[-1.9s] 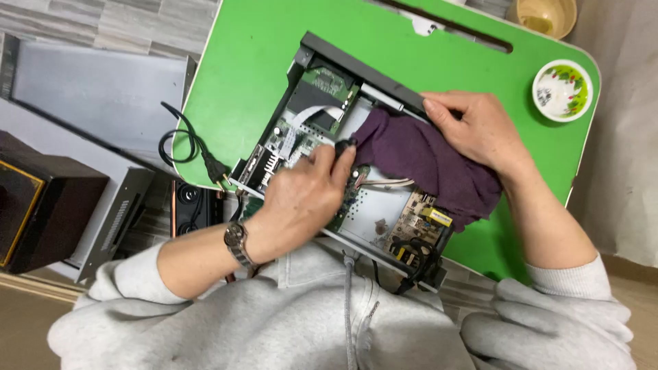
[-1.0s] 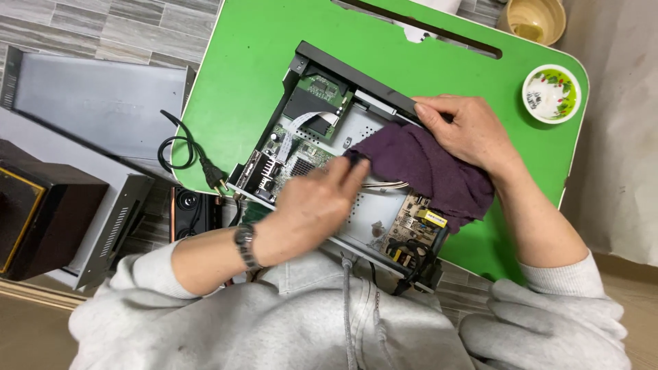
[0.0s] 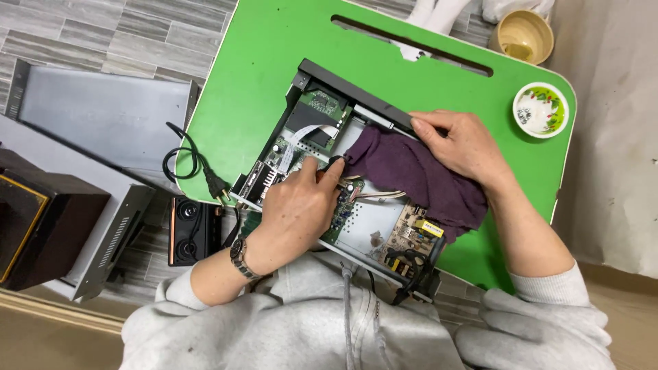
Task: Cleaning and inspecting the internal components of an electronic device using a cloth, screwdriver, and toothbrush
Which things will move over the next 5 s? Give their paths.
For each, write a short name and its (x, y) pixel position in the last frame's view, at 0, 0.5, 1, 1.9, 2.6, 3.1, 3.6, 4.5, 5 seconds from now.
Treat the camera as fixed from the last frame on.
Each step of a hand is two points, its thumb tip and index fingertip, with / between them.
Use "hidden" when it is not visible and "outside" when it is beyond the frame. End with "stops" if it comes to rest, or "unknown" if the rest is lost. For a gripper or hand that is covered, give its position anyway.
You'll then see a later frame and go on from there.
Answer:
screwdriver with orange and black handle: (334, 162) (348, 170) (343, 169) (335, 163) (334, 163) (333, 163) (333, 162) (328, 157) (355, 170)
left hand: (330, 190)/(341, 163) (339, 199)/(355, 179) (329, 194)/(347, 171) (323, 184)/(345, 163) (325, 189)/(343, 162) (326, 192)/(343, 165) (326, 188)/(345, 161) (316, 175)/(337, 161) (349, 186)/(363, 171)
right hand: (416, 124)/(401, 116) (415, 123)/(400, 116) (414, 124)/(400, 117) (415, 125)/(400, 115) (413, 124)/(400, 116) (414, 124)/(401, 117) (413, 124)/(400, 115) (406, 134)/(397, 113) (408, 134)/(397, 113)

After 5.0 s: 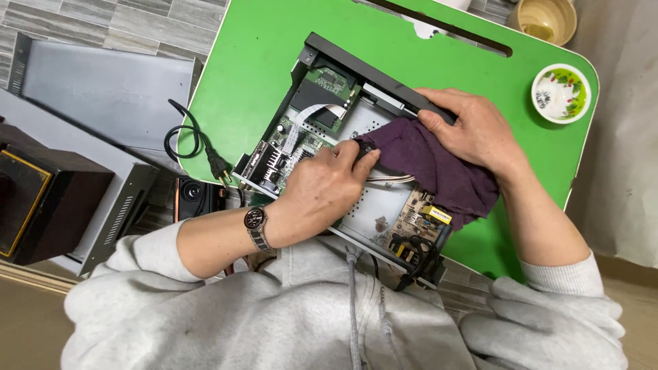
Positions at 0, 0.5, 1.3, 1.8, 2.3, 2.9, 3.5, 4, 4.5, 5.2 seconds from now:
purple cloth: (434, 165) (436, 167) (435, 166) (417, 150) (420, 155) (414, 151) (414, 149) (392, 151) (399, 149) (405, 145)
screwdriver with orange and black handle: (363, 150) (361, 147) (347, 151) (333, 136) (358, 190) (365, 186) (329, 180) (313, 178) (321, 159) (346, 146)
left hand: (357, 167)/(371, 151) (352, 167)/(366, 153) (341, 170)/(351, 158) (325, 147)/(344, 130) (363, 209)/(375, 191) (380, 199)/(348, 184) (310, 189)/(337, 184) (304, 203)/(309, 175) (307, 173)/(331, 153) (346, 164)/(355, 146)
right hand: (420, 113)/(410, 91) (419, 112)/(410, 90) (419, 112)/(410, 91) (420, 112)/(411, 93) (418, 112)/(411, 95) (460, 133)/(448, 128) (441, 139)/(416, 125) (391, 156)/(385, 124) (371, 186)/(378, 144) (379, 184)/(385, 142)

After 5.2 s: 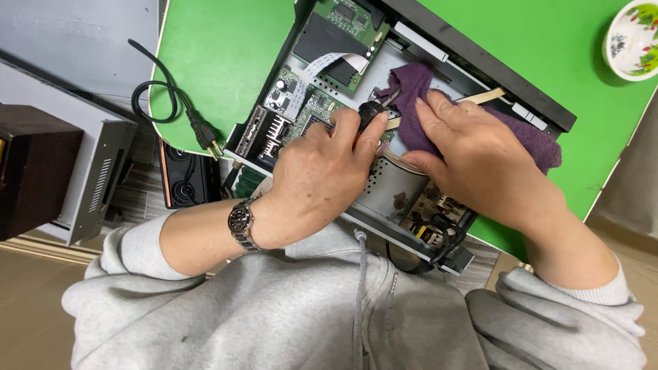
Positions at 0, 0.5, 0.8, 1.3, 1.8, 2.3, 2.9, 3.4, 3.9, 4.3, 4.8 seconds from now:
purple cloth: (447, 111) (482, 132) (481, 136) (502, 142) (544, 211) (644, 194) (553, 143) (561, 198) (569, 182) (577, 168) (577, 168)
screwdriver with orange and black handle: (370, 112) (369, 110) (380, 113) (328, 144) (437, 187) (566, 199) (598, 259) (454, 247) (442, 249) (463, 253) (463, 253)
left hand: (369, 135)/(382, 112) (354, 131)/(381, 112) (403, 126)/(354, 116) (320, 178)/(358, 153) (422, 236)/(466, 234) (511, 239)/(590, 198) (492, 191)/(577, 132) outside unknown
right hand: (407, 159)/(419, 104) (563, 76)/(548, 63) (494, 76)/(493, 60) (504, 87)/(504, 51) (564, 167)/(572, 149) (638, 235)/(619, 208) (599, 234)/(589, 239) (465, 232)/(473, 219) (453, 230)/(463, 227) (469, 287)/(466, 299) (490, 211)/(481, 205)

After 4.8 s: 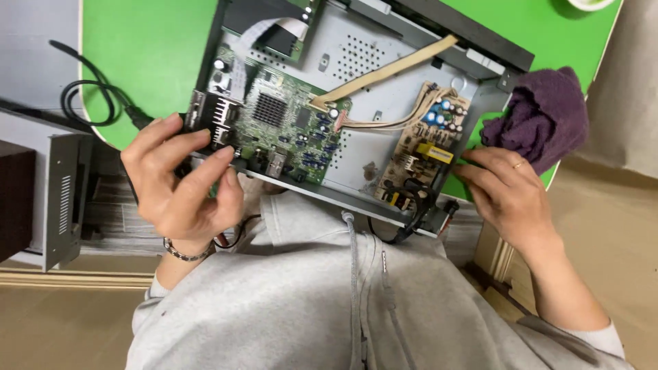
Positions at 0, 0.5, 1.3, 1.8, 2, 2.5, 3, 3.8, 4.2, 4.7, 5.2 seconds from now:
open set-top box with silver front: (347, 103) (342, 108) (345, 105) (342, 99) (344, 100) (353, 100) (353, 100) (362, 104) (358, 102) (357, 98) (350, 97)
pink and white toothbrush: hidden hidden (420, 102) (425, 45) (404, 67) (314, 100) (273, 120) (336, 66) (322, 56) (350, 76) (358, 95)
left hand: (230, 170)/(230, 153) (372, 221)/(352, 197) (376, 213)/(338, 212) (369, 214)/(333, 210) (370, 211)/(333, 211) (349, 175)/(357, 162) (278, 122)/(272, 112) (349, 61)/(387, 40) (353, 59)/(367, 30) (322, 103)/(363, 42) (364, 56)/(364, 76)
right hand: (468, 175)/(459, 171) (466, 176)/(458, 171) (455, 133)/(440, 94) (468, 102)/(434, 43) (428, 131)/(415, 67) (368, 169)/(353, 120) (527, 72)/(537, 36) (490, 60)/(485, 35) (488, 60)/(483, 35) (487, 55)/(481, 34) (485, 56)/(481, 27)

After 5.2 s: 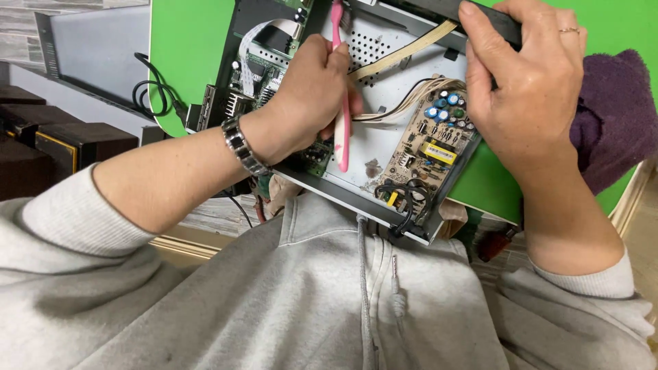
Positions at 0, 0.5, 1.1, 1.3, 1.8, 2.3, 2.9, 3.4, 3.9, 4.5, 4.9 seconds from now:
pink and white toothbrush: (341, 87) (374, 86) (382, 88) (338, 94) outside (205, 28) (213, 37) (205, 36) (201, 36) (205, 32) (209, 34)
left hand: (343, 49)/(349, 69) (376, 51)/(375, 69) (386, 52)/(378, 75) (357, 61)/(360, 91) (179, 6)/(181, 3) (238, 61)/(231, 15) (234, 49)/(236, 18) (229, 48)/(233, 20) (226, 51)/(230, 23) (231, 45)/(234, 45) (229, 45)/(231, 53)
right hand: (481, 41)/(463, 7) (476, 43)/(464, 10) (491, 46)/(471, 10) (485, 33)/(471, 6) (438, 30)/outside outside outside outside outside (566, 49)/(546, 37) (546, 42)/(522, 32)

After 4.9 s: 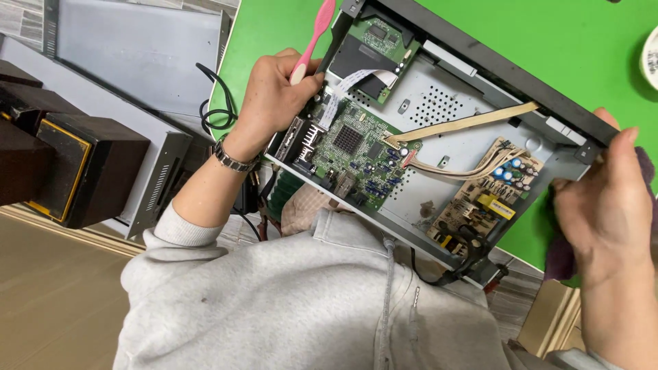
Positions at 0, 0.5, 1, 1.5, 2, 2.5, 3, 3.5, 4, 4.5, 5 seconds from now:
open set-top box with silver front: (424, 139) (434, 126) (513, 32) (535, 67) (539, 90) (529, 172) (538, 198) (534, 209) (478, 155) (449, 121) (447, 112)
pink and white toothbrush: (304, 62) (288, 48) outside (284, 18) (176, 41) (210, 103) (224, 225) (211, 205) (242, 187) (256, 127) (257, 144)
left hand: (322, 75)/(319, 83) (321, 56)/(325, 55) (345, 2)/outside (336, 48)/outside (262, 61)/outside (265, 86)/outside (267, 201)/(265, 122) (253, 187)/(262, 109) (263, 162)/(275, 111) (270, 134)/(287, 100) (257, 130)/(286, 107)
right hand: (629, 131)/(597, 117) (656, 112)/(632, 86) unknown

